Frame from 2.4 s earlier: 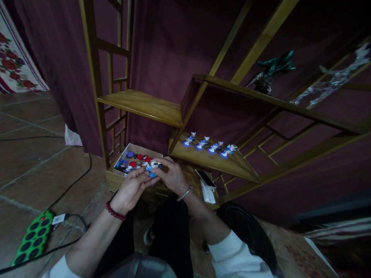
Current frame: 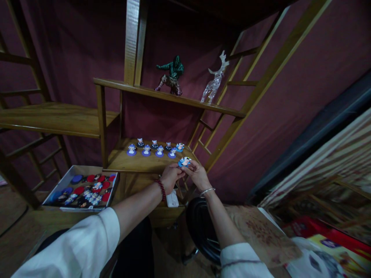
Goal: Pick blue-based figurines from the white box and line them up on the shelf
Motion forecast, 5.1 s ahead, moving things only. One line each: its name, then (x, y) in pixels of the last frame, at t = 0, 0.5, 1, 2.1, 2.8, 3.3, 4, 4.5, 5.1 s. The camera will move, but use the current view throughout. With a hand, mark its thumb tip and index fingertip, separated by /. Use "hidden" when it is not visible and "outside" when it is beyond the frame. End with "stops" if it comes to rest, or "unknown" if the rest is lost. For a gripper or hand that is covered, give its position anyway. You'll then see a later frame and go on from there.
white figurine with light blue base: (184, 162) (188, 158) (186, 156) (185, 154) stops
left hand: (184, 174)/(187, 167) (189, 170)/(191, 163) (187, 169)/(187, 163) (191, 166)/(188, 170) (190, 168)/(188, 168) (190, 168)/(188, 167) (190, 170)/(188, 167) (188, 173)/(187, 167) (175, 180)/(181, 180)
right hand: (182, 168)/(183, 162) (184, 163)/(186, 159) (183, 160)/(186, 157) (183, 159)/(185, 156) (183, 159)/(185, 156) (183, 159)/(185, 157) (183, 159)/(185, 155) (183, 159)/(185, 155) (179, 166)/(179, 165)

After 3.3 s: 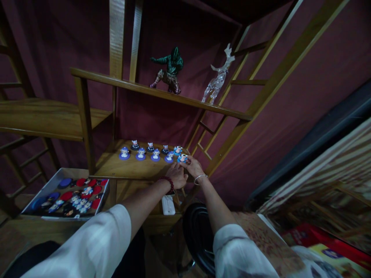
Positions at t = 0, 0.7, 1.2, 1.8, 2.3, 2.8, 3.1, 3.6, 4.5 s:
left hand: (187, 175)/(185, 173) (188, 177)/(185, 173) (185, 179)/(184, 173) (171, 188)/(178, 188) (149, 199)/(156, 195) (107, 218)/(114, 208) (88, 214)/(97, 207) (75, 208)/(81, 203) (73, 208)/(76, 203)
right hand: (181, 163)/(183, 161) (181, 163)/(182, 159) (180, 163)/(182, 159) (176, 172)/(176, 170) (150, 183)/(151, 180) (105, 201)/(104, 198) (91, 201)/(89, 199) (84, 202)/(79, 199) (77, 199)/(77, 197)

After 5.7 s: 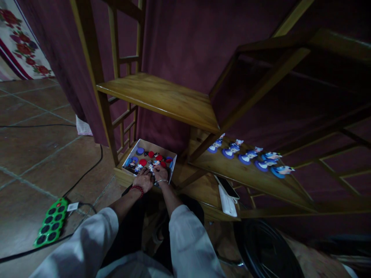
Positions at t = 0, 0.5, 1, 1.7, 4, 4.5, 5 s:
left hand: (153, 177)/(152, 177) (152, 176)/(153, 172) (150, 177)/(153, 172) (149, 179)/(154, 175) (135, 167)/(135, 164) (138, 166)/(137, 163) unknown

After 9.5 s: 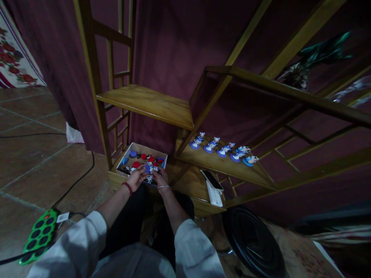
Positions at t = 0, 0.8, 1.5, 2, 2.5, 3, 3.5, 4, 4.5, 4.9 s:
left hand: (146, 169)/(147, 165) (148, 169)/(148, 168) (146, 168)/(147, 169) (146, 173)/(147, 171) (146, 174)/(147, 173) (146, 177)/(147, 175) (147, 178)/(147, 175) stops
right hand: (153, 170)/(155, 167) (154, 170)/(156, 167) (154, 170)/(156, 167) (153, 172)/(154, 166) (152, 174)/(152, 168) (152, 174)/(151, 169) (151, 175)/(149, 169) stops

